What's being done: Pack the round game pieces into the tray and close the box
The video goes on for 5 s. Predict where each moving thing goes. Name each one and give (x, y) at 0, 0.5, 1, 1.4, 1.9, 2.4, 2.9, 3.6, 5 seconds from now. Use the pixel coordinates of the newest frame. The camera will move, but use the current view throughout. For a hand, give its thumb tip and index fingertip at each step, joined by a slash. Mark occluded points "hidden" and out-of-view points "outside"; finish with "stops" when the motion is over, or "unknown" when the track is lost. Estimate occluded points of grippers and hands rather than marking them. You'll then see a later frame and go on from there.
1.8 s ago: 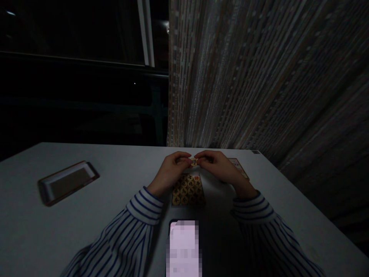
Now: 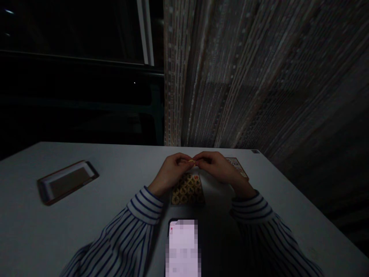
round wooden game piece: (193, 162) (193, 163) (194, 162) (196, 164) (203, 167) (198, 165) (197, 168) (197, 174) (197, 176)
left hand: (196, 163)/(193, 161) (194, 160)/(194, 160) (193, 158)/(195, 160) (192, 160)/(195, 161) (170, 173)/(172, 171) (174, 177)/(176, 174) stops
right hand: (196, 162)/(190, 162) (197, 161)/(191, 160) (196, 166)/(192, 158) (198, 170)/(195, 160) (204, 171)/(202, 162) (200, 169)/(198, 162) (198, 171)/(196, 165) (199, 177)/(196, 173) (199, 177)/(197, 177)

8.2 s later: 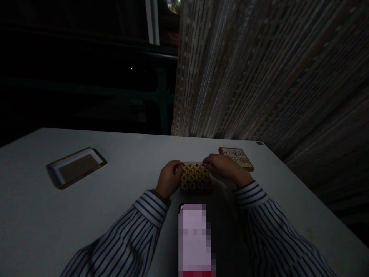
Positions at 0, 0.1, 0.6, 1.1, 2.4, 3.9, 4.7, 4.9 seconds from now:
right hand: (207, 165)/(204, 165) (207, 165)/(204, 165) (207, 165)/(204, 165) (208, 166)/(205, 165) (201, 216)/(201, 203) (212, 180)/(206, 177) stops

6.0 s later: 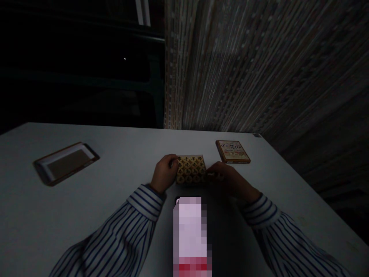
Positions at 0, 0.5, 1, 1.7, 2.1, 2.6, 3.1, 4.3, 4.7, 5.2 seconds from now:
left hand: (176, 161)/(178, 158) (176, 161)/(178, 158) (180, 180)/(179, 171) (186, 184)/(186, 174) (186, 183)/(186, 175) (186, 183)/(186, 176) (184, 183)/(185, 175) (184, 179)/(185, 170) stops
right hand: (210, 178)/(205, 173) (210, 181)/(205, 177) (204, 181)/(201, 176) (200, 183)/(199, 174) (200, 182)/(199, 174) (200, 182)/(199, 174) (200, 182)/(200, 173) (201, 173)/(198, 168) stops

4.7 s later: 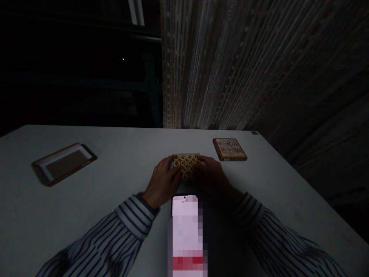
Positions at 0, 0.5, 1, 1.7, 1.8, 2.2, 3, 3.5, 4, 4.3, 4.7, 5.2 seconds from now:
left hand: (179, 174)/(182, 167) (179, 175)/(184, 167) (179, 175)/(184, 167) (178, 172)/(181, 164) (176, 166)/(179, 160) (179, 159)/(182, 154) (180, 160)/(181, 154) (175, 159)/(175, 152) (173, 185)/(173, 167) (174, 185)/(174, 169) (173, 182)/(173, 168) (165, 178)/(167, 165)
right hand: (197, 172)/(194, 166) (197, 172)/(194, 167) (197, 172)/(193, 167) (199, 168)/(195, 163) (200, 163)/(196, 158) (196, 160)/(192, 154) (196, 161)/(191, 155) (202, 160)/(197, 153) (205, 185)/(202, 166) (204, 182)/(201, 164) (202, 181)/(201, 164) (194, 178)/(193, 162)

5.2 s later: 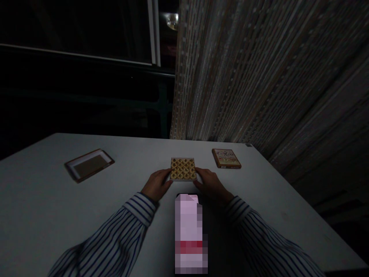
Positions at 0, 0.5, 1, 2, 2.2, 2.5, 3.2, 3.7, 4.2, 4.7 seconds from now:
left hand: (171, 180)/(173, 169) (171, 180)/(172, 170) (171, 180)/(171, 170) (171, 184)/(170, 173) (172, 182)/(170, 173) (162, 176)/(163, 176) (113, 177)/(115, 179) (68, 180)/(75, 181) (68, 176)/(68, 174) (76, 175)/(74, 172)
right hand: (196, 181)/(195, 168) (195, 181)/(195, 168) (195, 181)/(194, 169) (195, 184)/(195, 169) (196, 182)/(196, 168) (201, 176)/(201, 168) (173, 156)/(173, 159) (141, 154)/(138, 157) (121, 159)/(118, 161) (110, 159)/(113, 160)

